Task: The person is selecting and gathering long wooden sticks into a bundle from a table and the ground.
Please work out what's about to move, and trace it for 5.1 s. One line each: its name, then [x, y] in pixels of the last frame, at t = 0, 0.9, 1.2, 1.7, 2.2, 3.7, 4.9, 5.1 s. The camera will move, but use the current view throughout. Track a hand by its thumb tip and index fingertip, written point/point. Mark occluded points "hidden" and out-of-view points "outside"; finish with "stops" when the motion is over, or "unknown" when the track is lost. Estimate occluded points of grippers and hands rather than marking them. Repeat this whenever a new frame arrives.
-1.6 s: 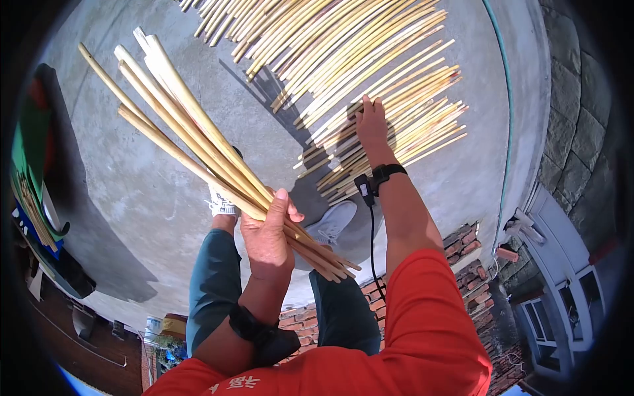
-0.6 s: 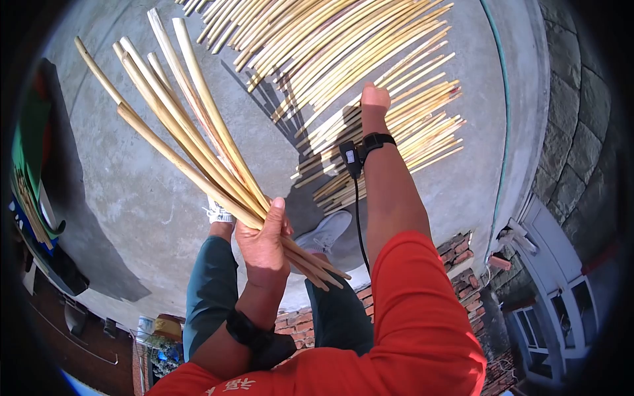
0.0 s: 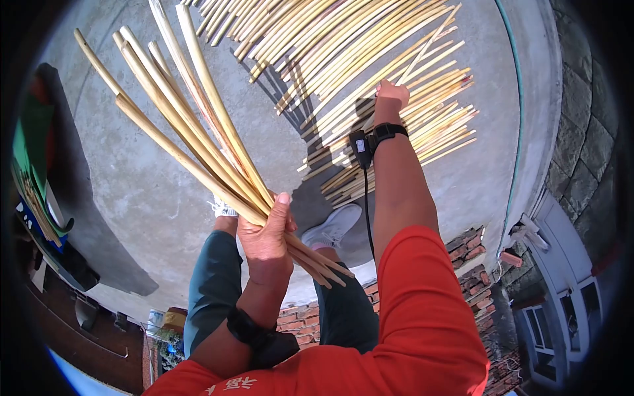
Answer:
bundle of wooden sticks: [213, 161] [213, 171] [201, 177] [187, 168] [193, 161] [189, 162] [179, 161] [178, 162]
pale wooden stick: [392, 93] [200, 178] hidden hidden hidden hidden hidden hidden
pale wooden stick: hidden hidden hidden [380, 89] [384, 84] [395, 90] [372, 51] [357, 40]
left hand: [283, 193]/[280, 201] [296, 202]/[285, 193] [287, 203]/[274, 199] [276, 196]/[259, 197] [282, 193]/[266, 194] [277, 195]/[262, 194] [260, 189]/[250, 194] [256, 189]/[245, 193]
right hand: [382, 79]/[385, 82] [291, 227]/[294, 211] [352, 94]/[350, 94] [361, 54]/[359, 62] [367, 59]/[367, 65] [398, 82]/[398, 88] [363, 36]/[362, 38] [345, 30]/[346, 32]

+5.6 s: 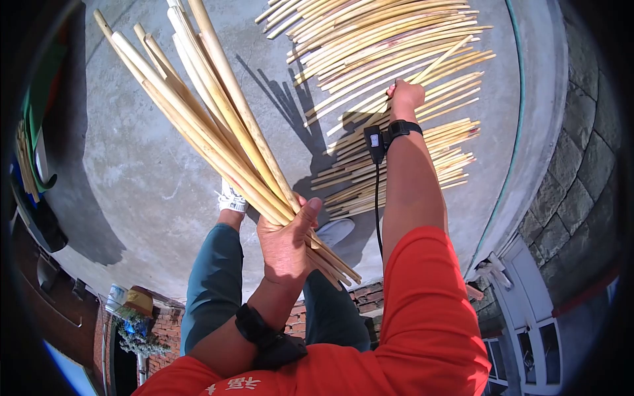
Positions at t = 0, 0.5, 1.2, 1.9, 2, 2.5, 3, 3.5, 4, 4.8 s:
bundle of wooden sticks: [237, 155] [241, 157] [255, 168] [265, 180] [265, 182] [315, 205] [334, 204] [323, 199] [277, 169] [248, 146]
pale wooden stick: [406, 87] [409, 104] [283, 159] hidden hidden hidden hidden hidden hidden hidden
long curved yellowish stick: hidden [405, 107] [405, 107] [388, 110] [386, 109] [368, 206] [398, 216] [394, 201] [322, 141] [271, 94]
right hand: [401, 77]/[400, 83] [412, 97]/[410, 95] [326, 244]/[324, 220] [374, 106]/[378, 114] [378, 108]/[382, 113] [349, 250]/[343, 245] [373, 158]/[394, 150] [374, 157]/[390, 143] [349, 77]/[357, 51] [396, 72]/[399, 72]

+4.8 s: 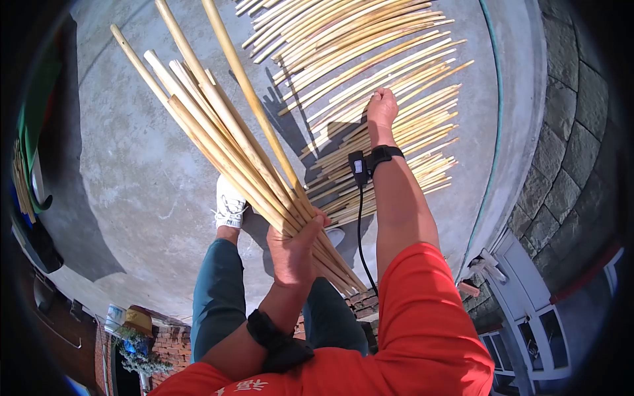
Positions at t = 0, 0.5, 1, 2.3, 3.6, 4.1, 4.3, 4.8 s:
bundle of wooden sticks: [246, 170] [243, 172] [249, 177] [261, 193] [259, 195] [287, 236] [281, 258] [283, 318]
long curved yellowish stick: [267, 131] [266, 138] [278, 143] hidden hidden hidden hidden hidden
pale wooden stick: [386, 81] [376, 83] [383, 88] [266, 152] hidden hidden hidden hidden
slender yellowish wooden stick: hidden hidden hidden [388, 96] [382, 106] [441, 205] [434, 258] hidden
left hand: [322, 218]/[314, 209] [316, 220]/[308, 208] [320, 218]/[315, 208] [326, 226]/[313, 207] [325, 233]/[311, 213] [333, 262]/[323, 242] [329, 275]/[316, 253] [323, 337]/[324, 310]
right hand: [375, 88]/[378, 88] [368, 78]/[364, 85] [378, 81]/[378, 84] [337, 166]/[338, 142] [375, 100]/[373, 104] [421, 192]/[413, 181] [413, 230]/[402, 226] [328, 353]/[338, 325]

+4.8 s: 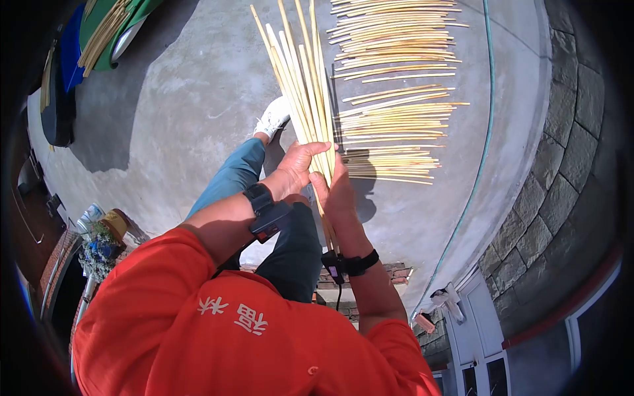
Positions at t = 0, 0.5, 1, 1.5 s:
bundle of wooden sticks: [312, 124] [287, 82] [305, 49] [360, 20]
left hand: [327, 140]/[331, 136] [300, 104]/[314, 89] [338, 81]/[330, 65] [384, 49]/[376, 39]
right hand: [321, 168]/[334, 152] [286, 180]/[307, 137] [297, 169]/[298, 122] [393, 121]/[389, 113]

